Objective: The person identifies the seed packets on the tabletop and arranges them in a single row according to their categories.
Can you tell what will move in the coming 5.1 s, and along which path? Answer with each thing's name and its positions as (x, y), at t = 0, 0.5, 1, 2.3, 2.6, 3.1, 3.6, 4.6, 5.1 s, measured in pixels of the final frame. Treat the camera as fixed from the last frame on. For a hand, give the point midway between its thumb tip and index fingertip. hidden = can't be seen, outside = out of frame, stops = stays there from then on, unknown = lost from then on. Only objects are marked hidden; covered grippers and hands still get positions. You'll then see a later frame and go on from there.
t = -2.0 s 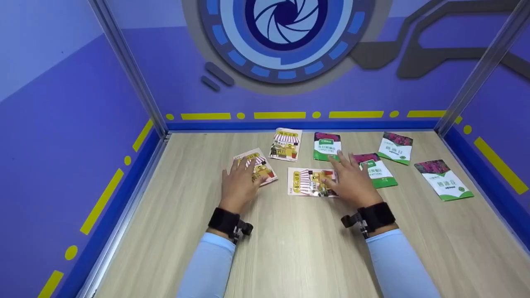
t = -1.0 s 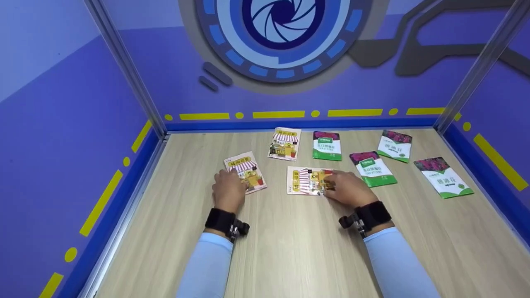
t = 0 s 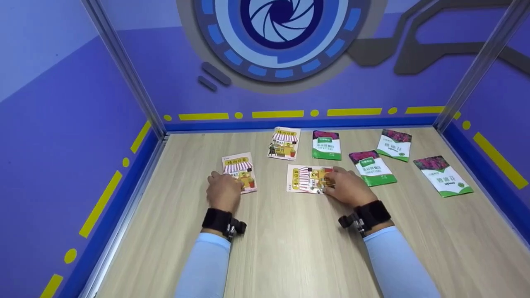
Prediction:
pink seed packet with striped awning: (239, 174) (242, 175) (242, 164) (273, 147) (280, 146) (284, 148) (287, 147) stops
left hand: (237, 187) (233, 184) (234, 169) (264, 163) (270, 163) stops
right hand: (326, 187) (327, 185) (336, 176) (311, 161) (301, 160) (303, 169) (306, 167) stops

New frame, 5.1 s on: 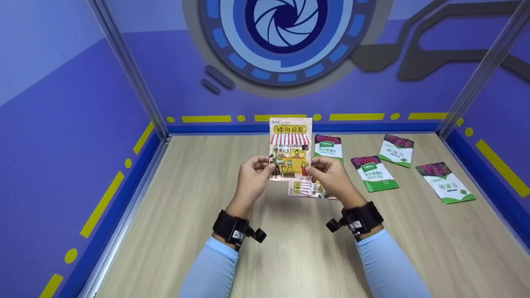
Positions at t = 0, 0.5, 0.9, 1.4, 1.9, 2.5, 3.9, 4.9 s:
pink seed packet with striped awning: (291, 149) (290, 149) (287, 150) (266, 155) (241, 167) (235, 172) (212, 170) (208, 171)
left hand: (276, 166) (276, 166) (273, 166) (253, 168) (229, 178) (230, 177) (218, 185) (216, 184)
right hand: (310, 171) (310, 170) (309, 169) (325, 177) (328, 189) stops

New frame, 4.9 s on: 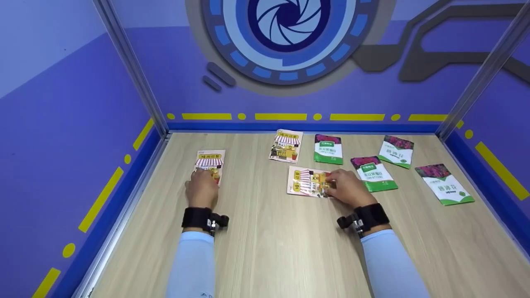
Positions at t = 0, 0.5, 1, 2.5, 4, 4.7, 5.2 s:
pink seed packet with striped awning: (287, 146) (287, 146) (287, 146) (264, 155) (238, 167) stops
left hand: (215, 182) (231, 173) (281, 170) (270, 176) (248, 188) stops

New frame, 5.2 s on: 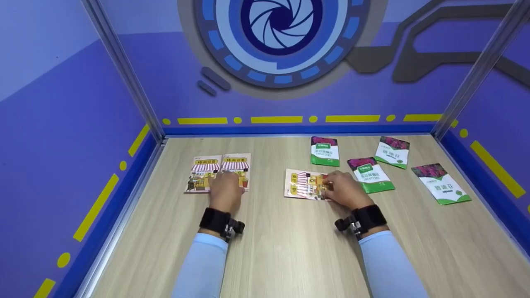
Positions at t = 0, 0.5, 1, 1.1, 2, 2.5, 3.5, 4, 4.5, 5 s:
pink seed packet with striped awning: (309, 185) (307, 182) (303, 179) (301, 178) (274, 172) (266, 172) stops
green seed packet with magenta flowers: (325, 151) (325, 151) (325, 151) (325, 151) (325, 151) (325, 151) (325, 151) (324, 151) (322, 156) (315, 166)
right hand: (324, 190) (324, 190) (318, 193) (314, 192) (280, 188) (272, 188) (277, 185) (316, 171) (324, 174) (319, 181)

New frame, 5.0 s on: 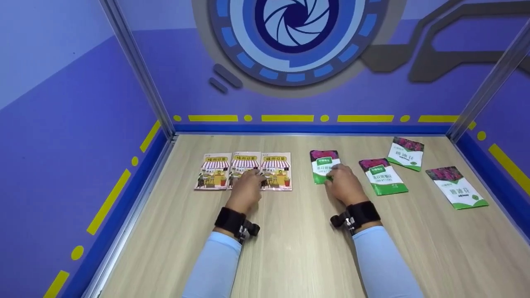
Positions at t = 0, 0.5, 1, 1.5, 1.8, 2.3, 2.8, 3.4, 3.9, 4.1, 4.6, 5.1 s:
green seed packet with magenta flowers: (326, 166) (317, 171) (309, 173) stops
green seed packet with magenta flowers: (383, 176) (383, 176) (383, 176) (383, 176) (383, 176) (383, 176) (383, 176) (382, 177) (364, 177) (354, 175) (342, 174) (337, 173)
left hand: (264, 187) (270, 188) (274, 189) (275, 190) (275, 190) (276, 190) (276, 190) (273, 192) (277, 192) stops
right hand: (329, 182) (318, 187) (311, 188) (310, 188) (309, 188) (309, 188) (345, 175) (382, 182) (367, 185) (356, 183) (343, 183) (338, 183)

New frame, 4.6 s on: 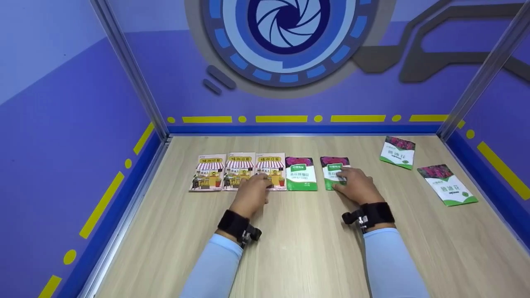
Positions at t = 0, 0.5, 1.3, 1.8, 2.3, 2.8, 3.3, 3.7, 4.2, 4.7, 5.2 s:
white seed packet with purple flowers: (397, 152) (397, 152) (397, 152) (397, 152) (397, 152) (398, 152) (392, 153) (382, 160) (369, 167) (364, 169) (361, 172)
right hand: (337, 182) (332, 182) (329, 182) (330, 180) (364, 173) (384, 170) (384, 173) (378, 174) (367, 177) (364, 180) (362, 183)

